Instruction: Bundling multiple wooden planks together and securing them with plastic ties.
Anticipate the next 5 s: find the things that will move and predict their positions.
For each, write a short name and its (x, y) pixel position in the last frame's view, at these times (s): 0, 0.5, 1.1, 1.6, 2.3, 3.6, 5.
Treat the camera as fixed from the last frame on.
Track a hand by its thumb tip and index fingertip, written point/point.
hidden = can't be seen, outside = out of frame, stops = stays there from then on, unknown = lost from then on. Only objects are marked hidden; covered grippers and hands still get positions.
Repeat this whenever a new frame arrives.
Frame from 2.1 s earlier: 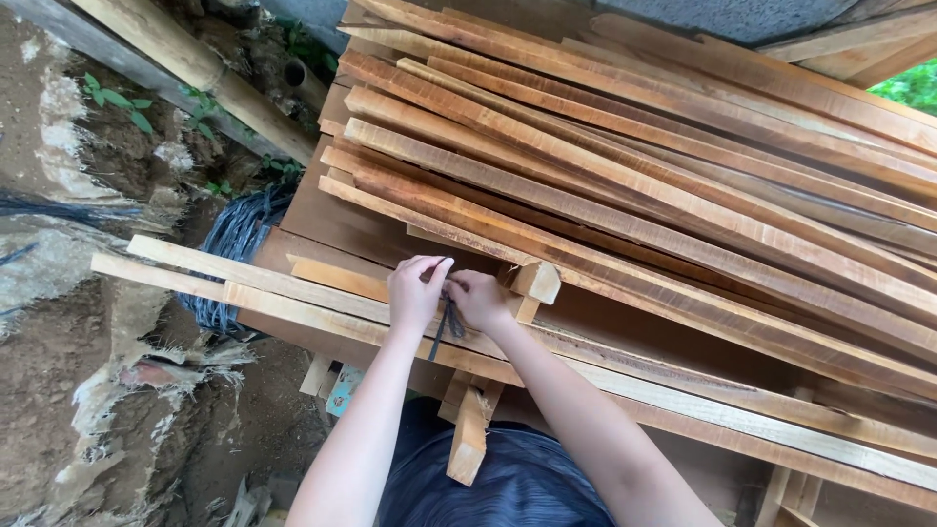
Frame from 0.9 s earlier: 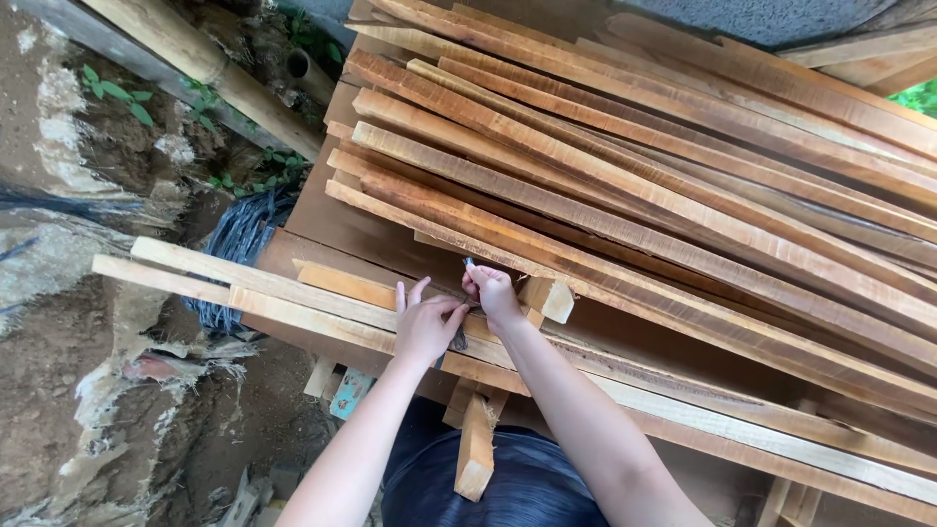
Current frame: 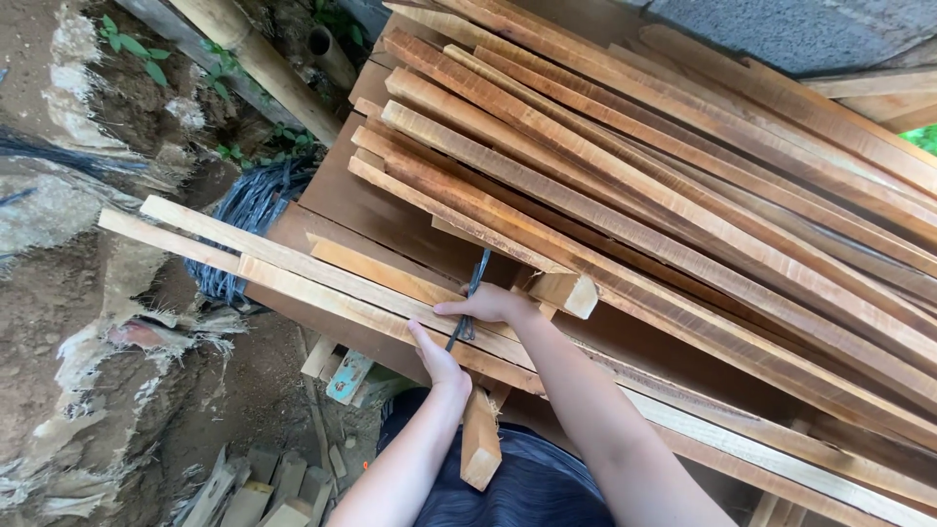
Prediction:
bundle of wooden planks: (586, 376) (588, 377) (600, 375) (600, 375) (600, 375) (600, 375) (571, 404)
dark plastic tie: hidden hidden hidden hidden (285, 268) (466, 403) (791, 497)
left hand: (407, 312)/(419, 329) (411, 317)/(419, 330) (402, 322)/(399, 332) (257, 303)/(261, 298) (248, 292)/(250, 281) (482, 521)/(478, 521) (766, 489)/(723, 462)
right hand: (439, 312)/(459, 309) (439, 310)/(456, 303) (426, 276)/(450, 225) (234, 344)/(243, 329) (283, 286)/(289, 285) (463, 508)/(481, 462) (774, 513)/(728, 506)

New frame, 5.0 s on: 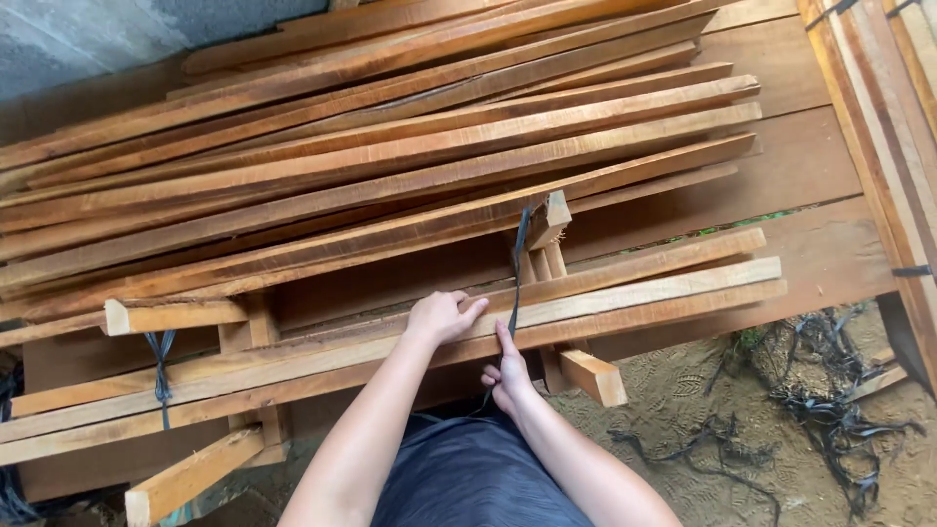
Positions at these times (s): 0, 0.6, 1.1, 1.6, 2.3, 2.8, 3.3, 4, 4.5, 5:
dark plastic tie: (517, 285) (524, 302) (527, 302) (532, 300) (531, 308) (540, 381) (520, 427) (471, 292) (479, 264) (471, 293)
left hand: (481, 297)/(468, 302) (494, 318)/(478, 308) (492, 339)/(474, 312) (475, 376)/(471, 304) (466, 376)/(472, 306) (468, 375)/(469, 305) (467, 373)/(470, 304) (469, 298)/(459, 309) (487, 287)/(486, 298) (476, 295)/(470, 308)
right hand: (500, 310)/(491, 332) (518, 318)/(499, 339) (515, 321)/(494, 343) (518, 319)/(502, 336) (517, 322)/(501, 345) (554, 396)/(535, 394) (545, 443)/(547, 447) (486, 366)/(489, 365) (479, 368)/(479, 384) (480, 338)/(478, 359)

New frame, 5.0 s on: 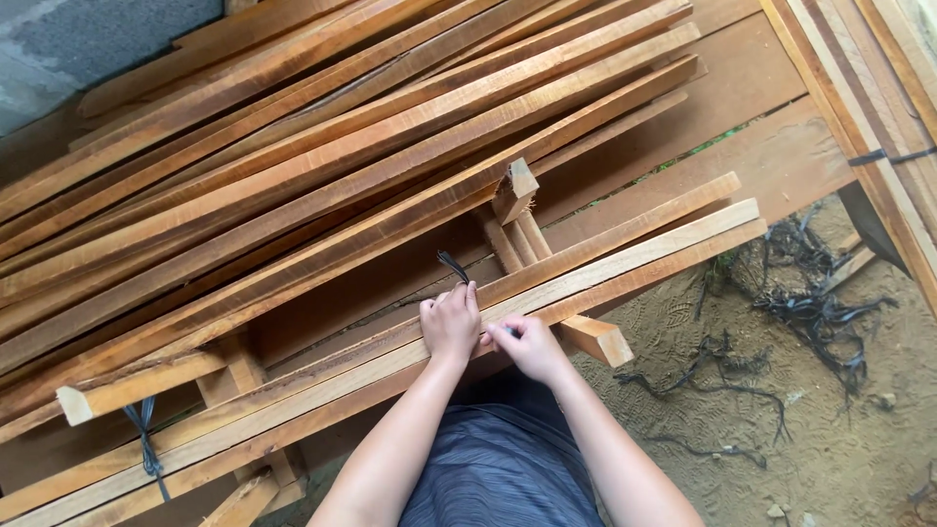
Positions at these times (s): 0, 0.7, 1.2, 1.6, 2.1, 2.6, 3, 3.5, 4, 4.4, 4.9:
dark plastic tie: (468, 285) (466, 272) (472, 266) (479, 274) (468, 275) (470, 292) (474, 277) (476, 278) (481, 274) (470, 278) (472, 283)
left hand: (474, 286)/(470, 300) (464, 273)/(473, 277) (450, 260)/(467, 270) (477, 272)/(480, 285) (473, 283)/(474, 281) (470, 276)/(474, 286) (468, 264)/(481, 275) (460, 247)/(472, 257) (484, 276)/(490, 283) (468, 262)/(478, 274) (465, 261)/(477, 273)
right hand: (489, 330)/(492, 351) (477, 296)/(472, 285) (480, 285)/(473, 285) (484, 280)/(475, 283) (478, 296)/(474, 283) (483, 308)/(477, 307) (480, 280)/(479, 291) (482, 306)/(480, 311) (478, 307)/(478, 311) (474, 291)/(473, 298) (462, 310)/(480, 322)

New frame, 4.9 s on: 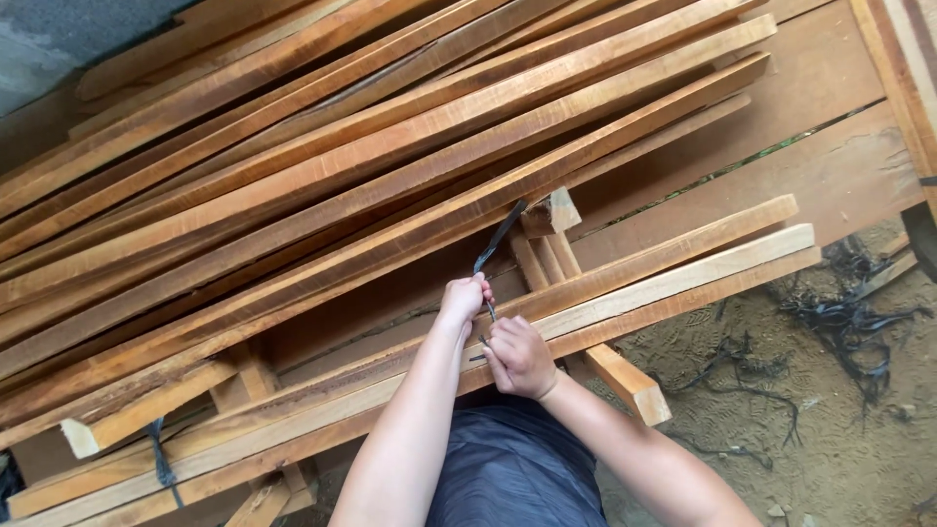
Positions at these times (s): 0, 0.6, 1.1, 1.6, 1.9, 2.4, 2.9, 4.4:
dark plastic tie: (489, 303) (496, 323) (494, 328) (497, 325) (496, 322) (496, 303) (491, 308) (502, 294)
left hand: (481, 271)/(493, 285) (494, 386)/(483, 317) (495, 383)/(484, 316) (494, 380)/(482, 316) (489, 364)/(485, 316) (504, 286)/(512, 302) (492, 279)/(501, 292) (505, 287)/(496, 304)
right hand: (482, 344)/(499, 356) (485, 347)/(494, 341) (492, 339)/(488, 328) (496, 332)/(497, 345) (491, 340)/(492, 348) (497, 328)/(496, 342) (493, 336)/(496, 347) (498, 308)/(489, 317)

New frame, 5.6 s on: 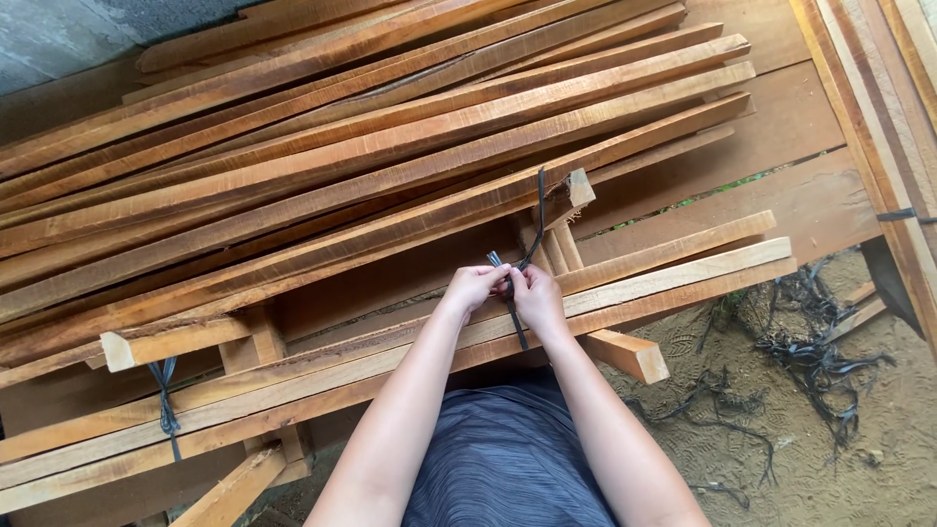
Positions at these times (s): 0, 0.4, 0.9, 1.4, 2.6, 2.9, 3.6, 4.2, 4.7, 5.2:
right hand: (510, 273)/(508, 287) (513, 274)/(515, 279) (517, 286)/(510, 274) (510, 291)/(513, 294) (518, 299)/(526, 310) (517, 314)/(526, 325) (514, 316)/(521, 318) (516, 310)/(515, 297) (510, 304)/(518, 302) (526, 290)/(522, 303)

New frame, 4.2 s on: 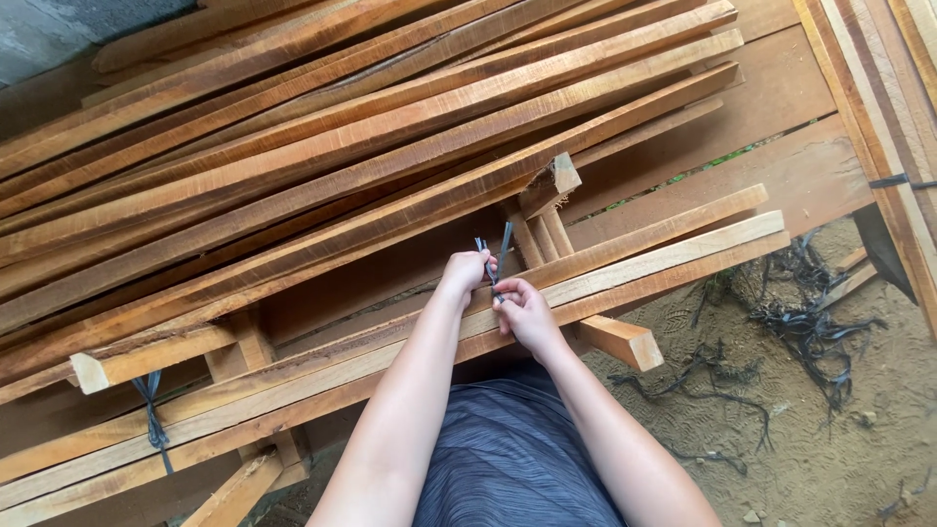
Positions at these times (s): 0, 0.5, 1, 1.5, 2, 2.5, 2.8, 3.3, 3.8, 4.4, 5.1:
bundle of wooden planks: (363, 359) (363, 359) (363, 359) (363, 359) (376, 352) (387, 354) (391, 355) (402, 356) (406, 358) (399, 362) (402, 352)
dark plastic tie: (495, 284) (495, 282) (500, 280) (496, 282) (509, 298) stops
left hand: (485, 251)/(494, 259) (480, 248)/(492, 257) (481, 244)/(491, 254) (478, 249)/(487, 258) (412, 389)/(389, 316) (411, 386)/(397, 319) (415, 388)/(401, 322) (431, 386)/(408, 322) (396, 349)/(380, 334) (395, 358)/(378, 339) (408, 391)/(360, 349)
right hand: (501, 302)/(499, 288) (494, 296)/(502, 293) (509, 281)/(506, 295) (493, 300)/(503, 305) (478, 363)/(456, 292) (482, 370)/(451, 302) (485, 370)/(453, 303) (482, 370)/(454, 303) (445, 325)/(458, 301) (438, 335)/(461, 309) (450, 369)/(466, 311)

